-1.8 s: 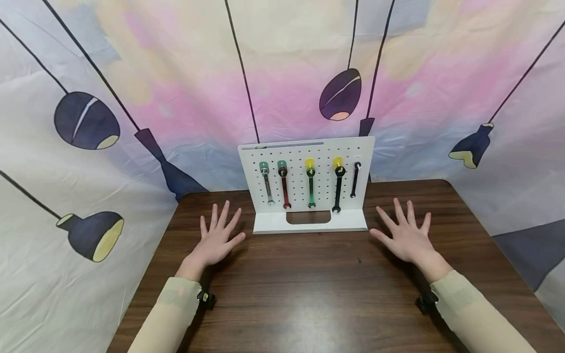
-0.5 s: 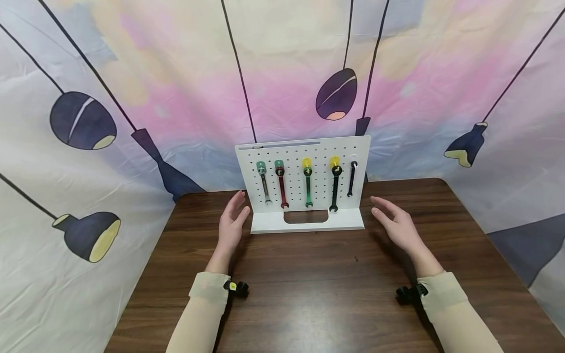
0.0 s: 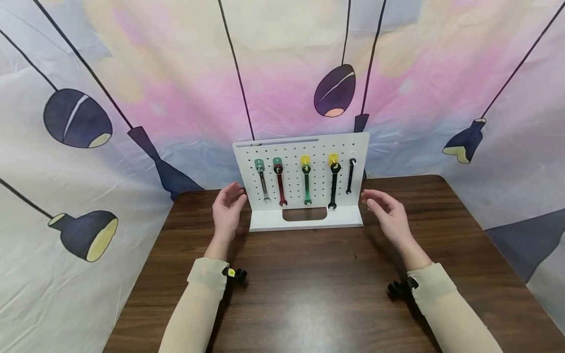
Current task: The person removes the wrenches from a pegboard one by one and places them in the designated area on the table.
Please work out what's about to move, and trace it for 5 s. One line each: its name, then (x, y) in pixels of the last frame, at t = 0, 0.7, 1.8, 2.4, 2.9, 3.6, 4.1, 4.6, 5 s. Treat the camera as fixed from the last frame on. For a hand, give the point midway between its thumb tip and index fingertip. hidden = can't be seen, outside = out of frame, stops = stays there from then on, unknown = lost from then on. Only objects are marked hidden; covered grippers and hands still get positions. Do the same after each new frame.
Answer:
left hand: (233, 189) (236, 171) stops
right hand: (361, 196) (366, 184) (355, 181) (350, 180) (343, 178) stops

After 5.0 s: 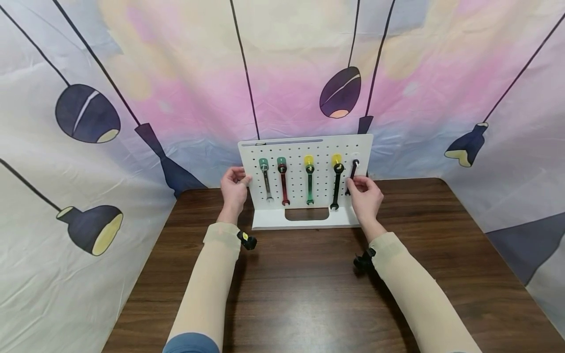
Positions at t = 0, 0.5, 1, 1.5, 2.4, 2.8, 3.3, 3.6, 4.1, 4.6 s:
small purple wrench: (352, 177) (352, 181) (355, 183) (355, 184) (355, 185) (356, 187) stops
right hand: (345, 179) (344, 180) (346, 183) (347, 184) (349, 187) stops

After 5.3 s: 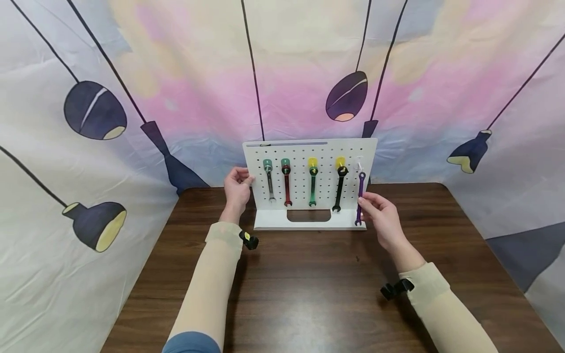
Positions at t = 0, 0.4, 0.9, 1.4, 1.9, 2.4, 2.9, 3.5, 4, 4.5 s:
small purple wrench: (360, 199) (348, 224) (336, 249) (330, 253) stops
right hand: (352, 198) (340, 224) (328, 245) (323, 252) (322, 254) stops

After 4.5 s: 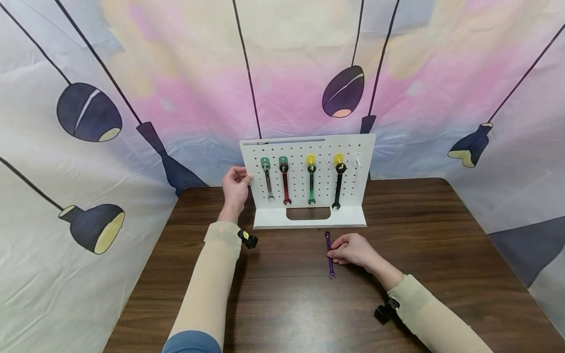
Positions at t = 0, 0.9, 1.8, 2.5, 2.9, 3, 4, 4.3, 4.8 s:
right hand: (323, 254) (327, 244) (337, 206) (335, 190) stops

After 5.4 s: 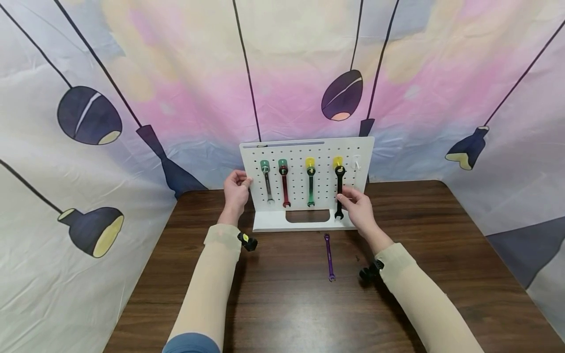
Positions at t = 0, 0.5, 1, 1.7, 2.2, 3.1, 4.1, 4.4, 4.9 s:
large black wrench: (340, 193) (340, 195) (340, 198) (342, 200) (344, 201) (344, 201) (345, 202) (342, 209) (342, 227)
right hand: (332, 192) (333, 195) (334, 197) (335, 199) (336, 199) (337, 198) (337, 199) (335, 207) (333, 224)

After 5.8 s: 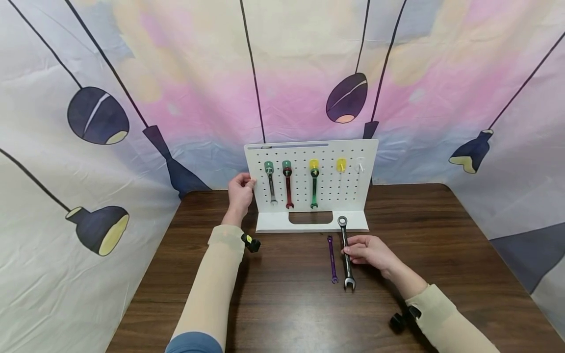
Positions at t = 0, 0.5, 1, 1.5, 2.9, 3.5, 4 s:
large black wrench: (346, 253) (345, 260) (345, 262) (344, 264) stops
right hand: (338, 249) (338, 255) (337, 258) stops

